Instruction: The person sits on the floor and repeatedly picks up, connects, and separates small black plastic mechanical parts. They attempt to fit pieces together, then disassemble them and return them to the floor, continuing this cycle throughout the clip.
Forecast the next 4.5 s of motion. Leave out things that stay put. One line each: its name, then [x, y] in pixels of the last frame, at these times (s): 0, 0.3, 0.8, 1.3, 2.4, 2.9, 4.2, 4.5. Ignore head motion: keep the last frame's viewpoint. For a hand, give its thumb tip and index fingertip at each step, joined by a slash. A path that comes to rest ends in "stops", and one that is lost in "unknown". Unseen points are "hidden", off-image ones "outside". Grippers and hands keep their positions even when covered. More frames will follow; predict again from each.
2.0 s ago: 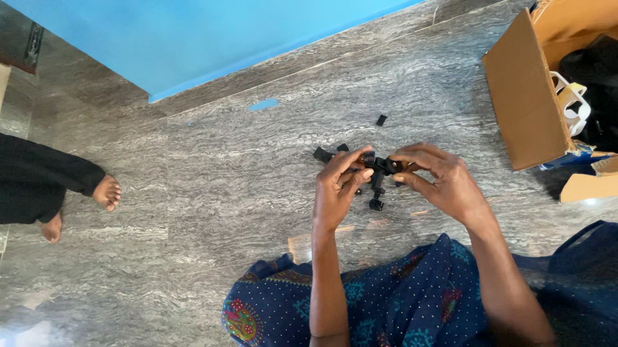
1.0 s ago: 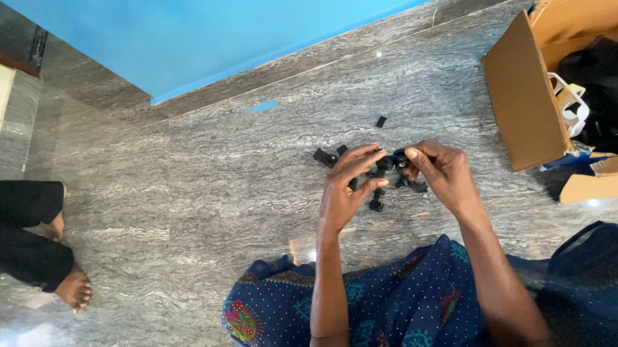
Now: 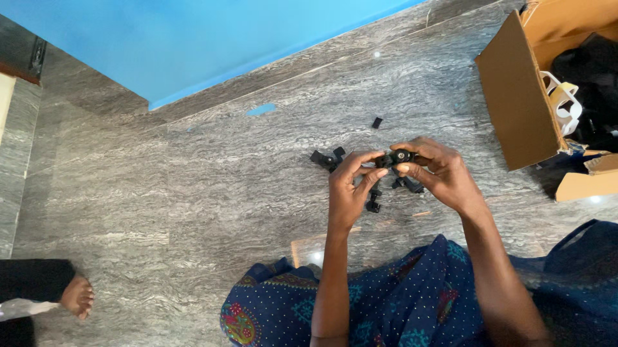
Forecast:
small black jointed mount adapter: [394, 158] [390, 159] [389, 154] [389, 153] [389, 166] [384, 171] [381, 156] [380, 154]
left hand: [386, 170]/[383, 153] [381, 170]/[377, 154] [375, 168]/[375, 153] [378, 167]/[378, 154] [380, 179]/[383, 153] [381, 183]/[377, 161] [372, 169]/[363, 152] [373, 168]/[365, 151]
right hand: [399, 172]/[393, 148] [395, 170]/[389, 150] [399, 154]/[390, 145] [396, 152]/[390, 144] [395, 177]/[389, 157] [396, 183]/[390, 161] [389, 164]/[389, 151] [388, 165]/[387, 145]

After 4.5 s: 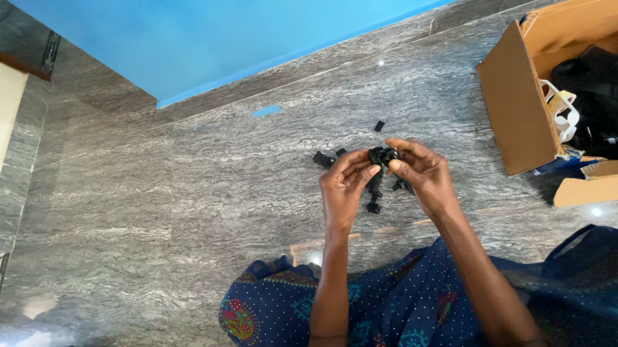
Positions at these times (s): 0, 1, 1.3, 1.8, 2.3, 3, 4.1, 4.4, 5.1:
right hand: [392, 166]/[391, 146] [401, 165]/[399, 146] [392, 175]/[389, 154] [394, 175]/[392, 152] [400, 173]/[398, 148] [405, 170]/[405, 150] [402, 165]/[398, 146] [396, 172]/[395, 145] [394, 176]/[402, 152]

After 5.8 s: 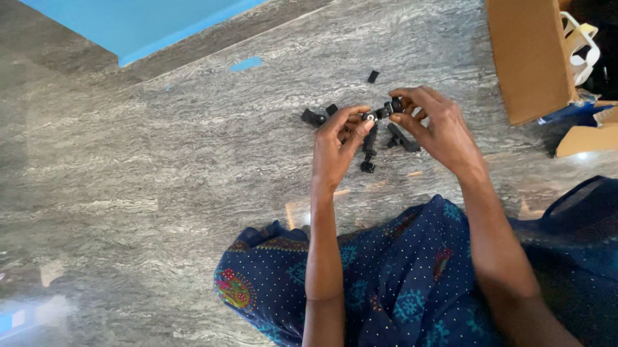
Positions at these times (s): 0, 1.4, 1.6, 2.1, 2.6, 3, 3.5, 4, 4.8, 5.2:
small black jointed mount adapter: [382, 112] hidden hidden [419, 116] stops
black phone clamp with round knob: [403, 139] [399, 110] [390, 106] [370, 116] [389, 100] [380, 121] [374, 121] [376, 120] [377, 124] [396, 104]
black phone clamp with pivot mount: [370, 141] [361, 118] [360, 119] [352, 106] [358, 121] [345, 127] [341, 127] [344, 119] [343, 125] [345, 125]
left hand: [371, 125]/[366, 107] [357, 126]/[358, 114] [355, 125]/[358, 113] [365, 130]/[350, 105] [365, 131]/[353, 110] [363, 140]/[359, 116] [361, 140]/[355, 113] [355, 132]/[350, 102] [338, 122]/[338, 112] [322, 111]/[324, 105]
right hand: [392, 121]/[395, 94] [405, 118]/[407, 109] [398, 117]/[398, 99] [381, 129]/[377, 106] [396, 113]/[392, 94] [387, 142]/[378, 114] [375, 142]/[371, 115] [368, 143]/[369, 111] [365, 141]/[361, 131] [422, 83]/[374, 101]

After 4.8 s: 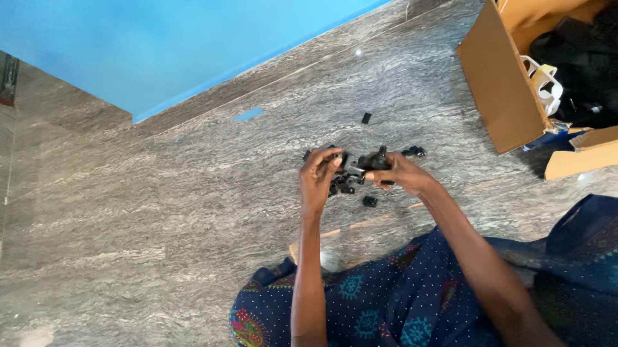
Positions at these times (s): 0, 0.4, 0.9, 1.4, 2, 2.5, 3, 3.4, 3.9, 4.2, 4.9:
black phone clamp with round knob: [377, 162] [392, 145] [382, 138] [444, 114] hidden hidden hidden hidden hidden hidden hidden
black phone clamp with pivot mount: [346, 164] [348, 164] [340, 170] [341, 172] [351, 167] [348, 162] [352, 147] [352, 150] [355, 147] [355, 146] [365, 158]
left hand: [340, 161]/[340, 152] [325, 152]/[326, 146] [316, 152]/[321, 145] [318, 153]/[323, 148] [323, 154]/[327, 148] [327, 150]/[328, 141] [339, 157]/[338, 148] [344, 160]/[349, 157] [335, 160]/[348, 157] [353, 172]/[342, 151] [347, 166]/[342, 157]
right hand: [365, 177]/[361, 168] [412, 124]/[371, 141] [376, 155]/[380, 128] [450, 109]/[444, 108] [389, 145]/[384, 124] [358, 167]/[355, 156] [373, 152]/[364, 143] [372, 156]/[363, 145] [381, 147]/[361, 151] [381, 145]/[367, 164] [365, 177]/[365, 136]

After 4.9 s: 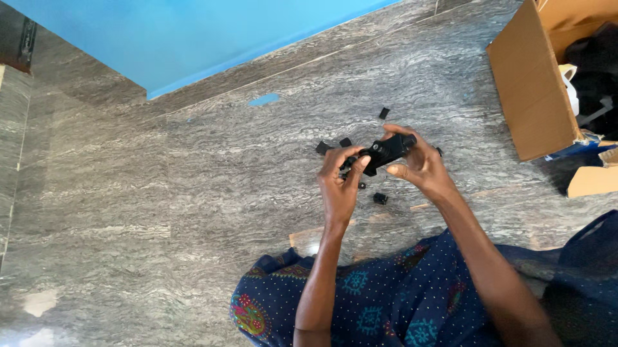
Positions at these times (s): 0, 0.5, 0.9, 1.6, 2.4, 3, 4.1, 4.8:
black phone clamp with pivot mount: [386, 152] [392, 159] [395, 166] [407, 164] [411, 150] [429, 145] [424, 144] [421, 147]
small black connector piece: [372, 162] [372, 162] [372, 162] [372, 162] [372, 162] [372, 162] [371, 159] [378, 147]
left hand: [367, 159]/[362, 149] [378, 174]/[373, 158] [380, 178]/[374, 157] [384, 178]/[376, 158] [376, 161]/[368, 141] [380, 194]/[381, 191] [371, 171]/[372, 158] [379, 157]/[378, 143]
right hand: [385, 172]/[388, 129] [403, 161]/[395, 128] [409, 164]/[397, 130] [403, 173]/[409, 139] [399, 160]/[409, 128] [416, 151]/[430, 119] [412, 153]/[421, 123] [408, 155]/[418, 125]

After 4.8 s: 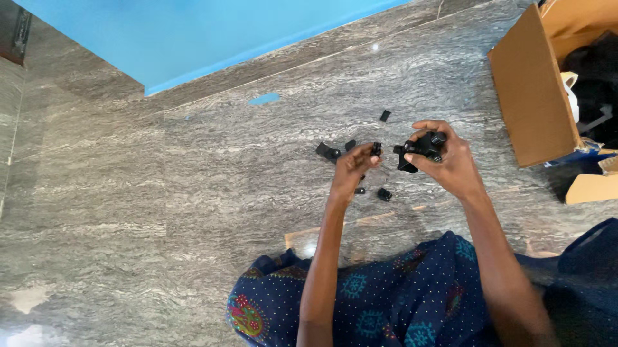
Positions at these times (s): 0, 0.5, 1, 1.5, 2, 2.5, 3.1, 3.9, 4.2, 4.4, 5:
black phone clamp with pivot mount: [419, 150] [409, 156] [411, 156] [412, 156] [410, 157] [411, 158] [408, 153] [407, 167] [401, 172] [401, 180] [402, 170]
small black connector piece: [377, 149] [362, 155] [365, 157] [368, 164] [366, 165] [359, 162] [370, 162] [374, 165] [375, 169] [383, 178] [390, 172]
left hand: [377, 159]/[376, 145] [369, 162]/[370, 144] [377, 167]/[371, 147] [386, 172]/[380, 152] [381, 171]/[378, 155] [374, 169]/[369, 154] [381, 171]/[378, 148] [379, 171]/[381, 149] [366, 170]/[363, 151] [345, 176]/[343, 164] [346, 182]/[341, 171]
right hand: [406, 158]/[416, 128] [397, 166]/[405, 134] [400, 167]/[409, 135] [400, 165]/[409, 136] [400, 168]/[409, 136] [402, 169]/[411, 136] [399, 159]/[408, 129] [383, 163]/[387, 153] [382, 165]/[387, 159] [386, 173]/[392, 171] [392, 151]/[393, 148]

